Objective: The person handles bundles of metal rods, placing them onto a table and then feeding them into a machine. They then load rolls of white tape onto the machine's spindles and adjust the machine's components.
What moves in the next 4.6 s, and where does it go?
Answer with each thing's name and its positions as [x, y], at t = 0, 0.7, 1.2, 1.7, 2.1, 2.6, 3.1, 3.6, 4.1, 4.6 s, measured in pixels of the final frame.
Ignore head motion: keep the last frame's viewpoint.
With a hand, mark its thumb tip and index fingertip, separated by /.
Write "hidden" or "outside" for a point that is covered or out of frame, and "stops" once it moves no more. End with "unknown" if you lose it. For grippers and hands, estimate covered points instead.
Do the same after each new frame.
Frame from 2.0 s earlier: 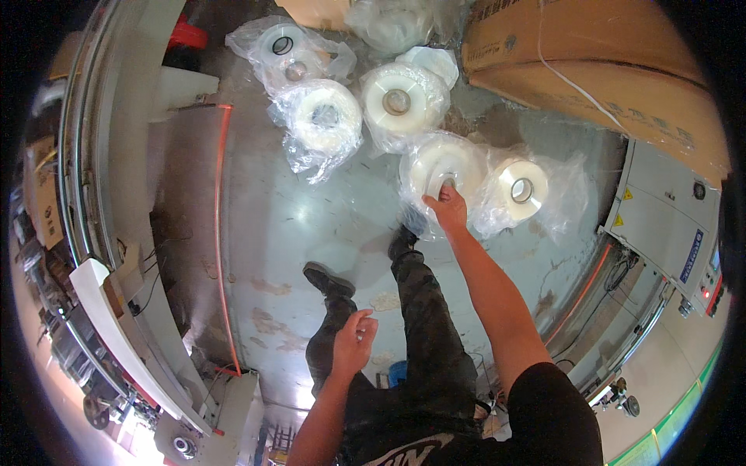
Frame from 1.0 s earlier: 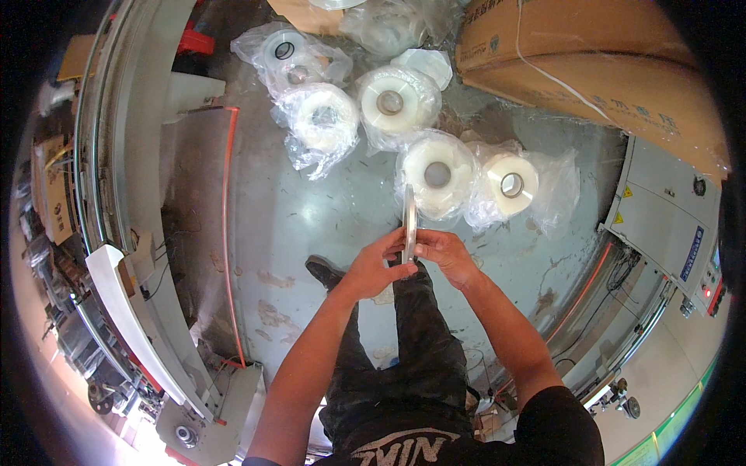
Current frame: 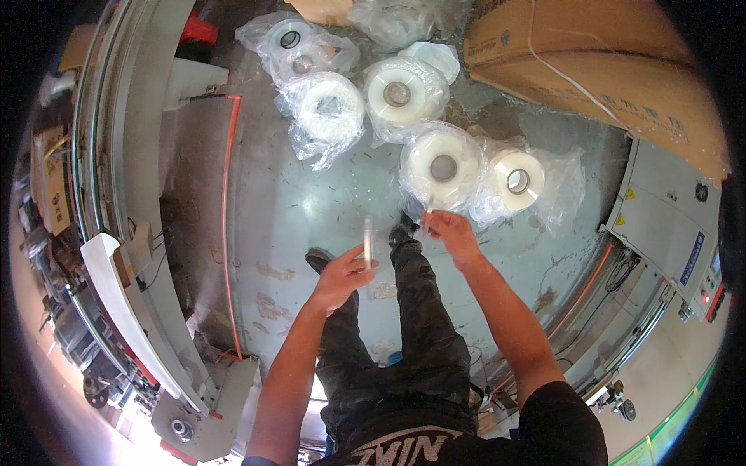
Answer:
thin white tape roll: [368, 243] [304, 304] [264, 365] [227, 414] [227, 440] outside outside outside outside outside
thin translucent white tape roll: [429, 212] [451, 161] [445, 171] [445, 171] [445, 171] [445, 171] [445, 171] hidden hidden hidden
left hand: [373, 275]/[367, 248] [281, 324]/[295, 302] [243, 387]/[260, 357] [221, 428]/[227, 398] [235, 457]/[228, 428] outside/[273, 459] outside outside outside outside
right hand: [427, 216]/[423, 220] [442, 175]/[450, 162] [312, 303]/[293, 286] [493, 214]/[490, 212] [407, 180]/[401, 164] [254, 451]/[241, 443] [216, 376]/[223, 372] [183, 357]/[169, 350] outside outside

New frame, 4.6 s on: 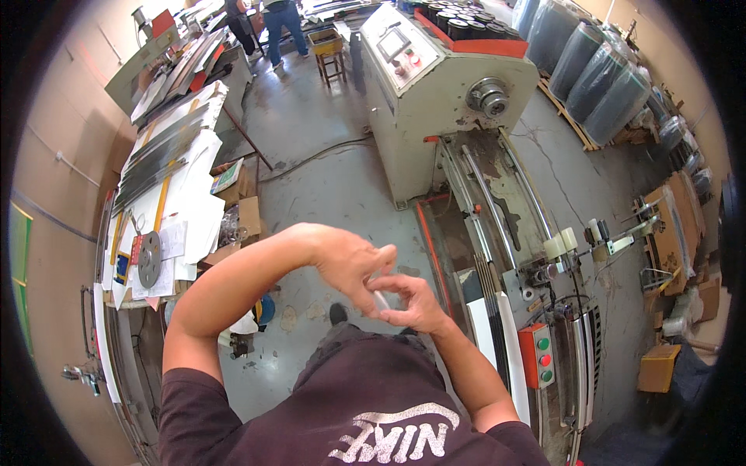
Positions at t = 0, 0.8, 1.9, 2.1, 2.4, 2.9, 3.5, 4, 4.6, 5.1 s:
thin white tape roll: [379, 298] [382, 210] [407, 169] [420, 180] [434, 140] [521, 143] [578, 149] [627, 194] [643, 211] [644, 207]
left hand: [372, 312]/[379, 266] [378, 221]/[389, 218] [401, 158]/[410, 163] [409, 159]/[420, 169] [422, 116]/[433, 129] [514, 115]/[519, 128] [578, 138]/[577, 148] [624, 198]/[624, 200] [626, 224]/[635, 215] [626, 224]/[638, 216]
right hand: [381, 317]/[371, 286] [381, 252]/[391, 227] [439, 280]/[432, 281] [444, 287]/[437, 289] [474, 351]/[470, 351] [509, 427]/[499, 427] [496, 425]/[490, 425] [476, 443]/[470, 443] [650, 268]/[649, 268] [654, 204]/[667, 194]

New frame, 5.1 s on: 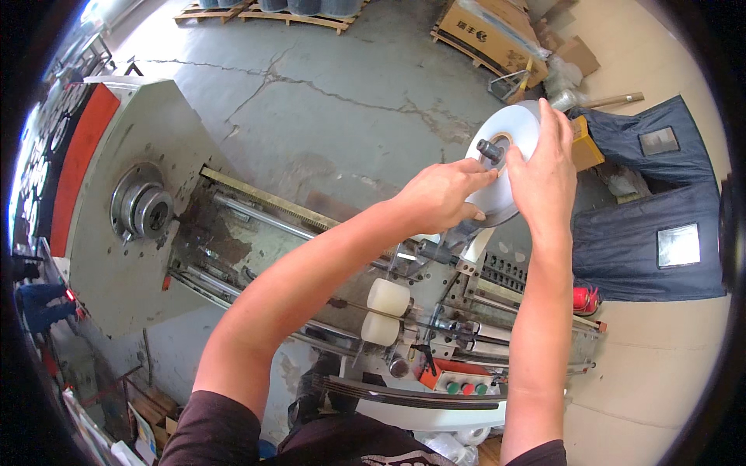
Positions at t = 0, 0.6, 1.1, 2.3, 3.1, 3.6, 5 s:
gray perforated metal flange disc: outside outside outside outside outside outside [475, 157]
left hand: [474, 213]/[492, 172] [486, 185]/[459, 145] [372, 278]/[359, 241] outside outside outside [463, 138]/[455, 149]
right hand: [523, 143]/[548, 104] [520, 136]/[536, 104] [525, 354]/[539, 340] [361, 423]/[356, 416] [308, 430]/[307, 424] [311, 447]/[309, 439] [568, 132]/[551, 93]

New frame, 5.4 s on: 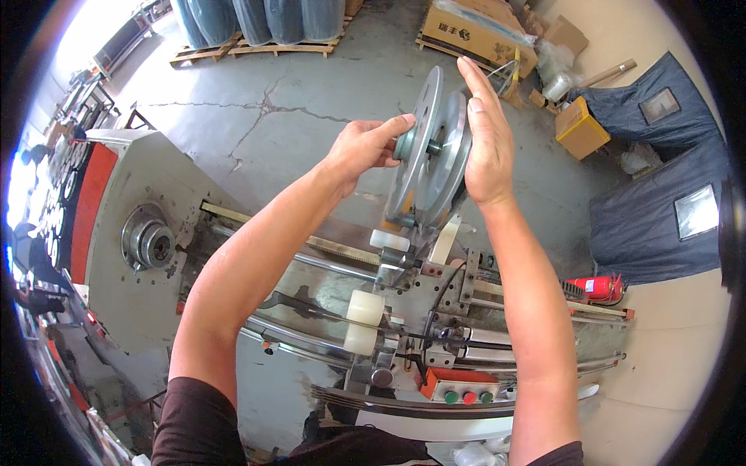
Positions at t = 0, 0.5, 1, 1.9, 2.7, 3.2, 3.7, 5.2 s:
gray perforated metal flange disc: [416, 146] [432, 149] [432, 149] [434, 150] [437, 152] [441, 155] [438, 151] [440, 148]
left hand: [411, 119]/[408, 140] [429, 131]/[420, 144] [419, 117]/[421, 135] [420, 118]/[417, 159] [425, 117]/[418, 157] [428, 160]/[431, 116] [435, 114]/[422, 147] [359, 238]/[353, 227]
right hand: [482, 102]/[466, 67] [482, 105]/[466, 70] [479, 106]/[466, 72] [480, 109]/[468, 76] [478, 109]/[465, 76] [480, 110]/[465, 78] [481, 108]/[464, 72] [493, 187]/[478, 151]

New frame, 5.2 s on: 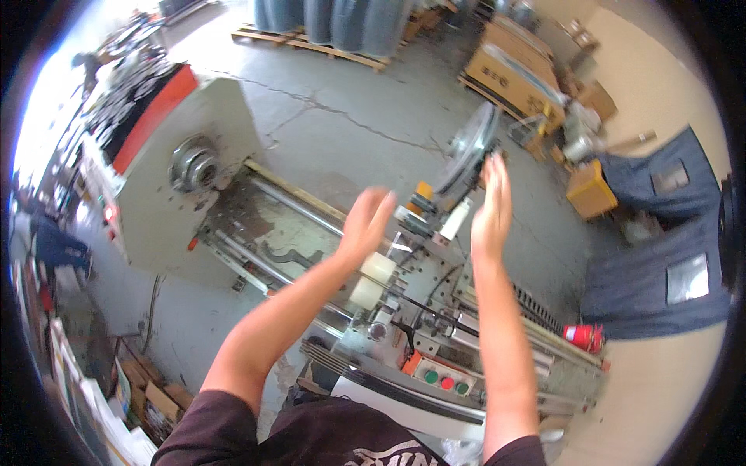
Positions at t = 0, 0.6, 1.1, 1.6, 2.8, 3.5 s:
left hand: [390, 201]/[384, 197] [278, 402]/[277, 391] [143, 376]/[138, 366] [135, 352]/[137, 353] [115, 264]/[118, 267] [110, 251]/[113, 254]
right hand: [496, 172]/[490, 152] [303, 380]/[297, 373] [145, 352]/[145, 341] [83, 265]/[82, 253] [100, 198]/[99, 177] [101, 201]/[101, 181]

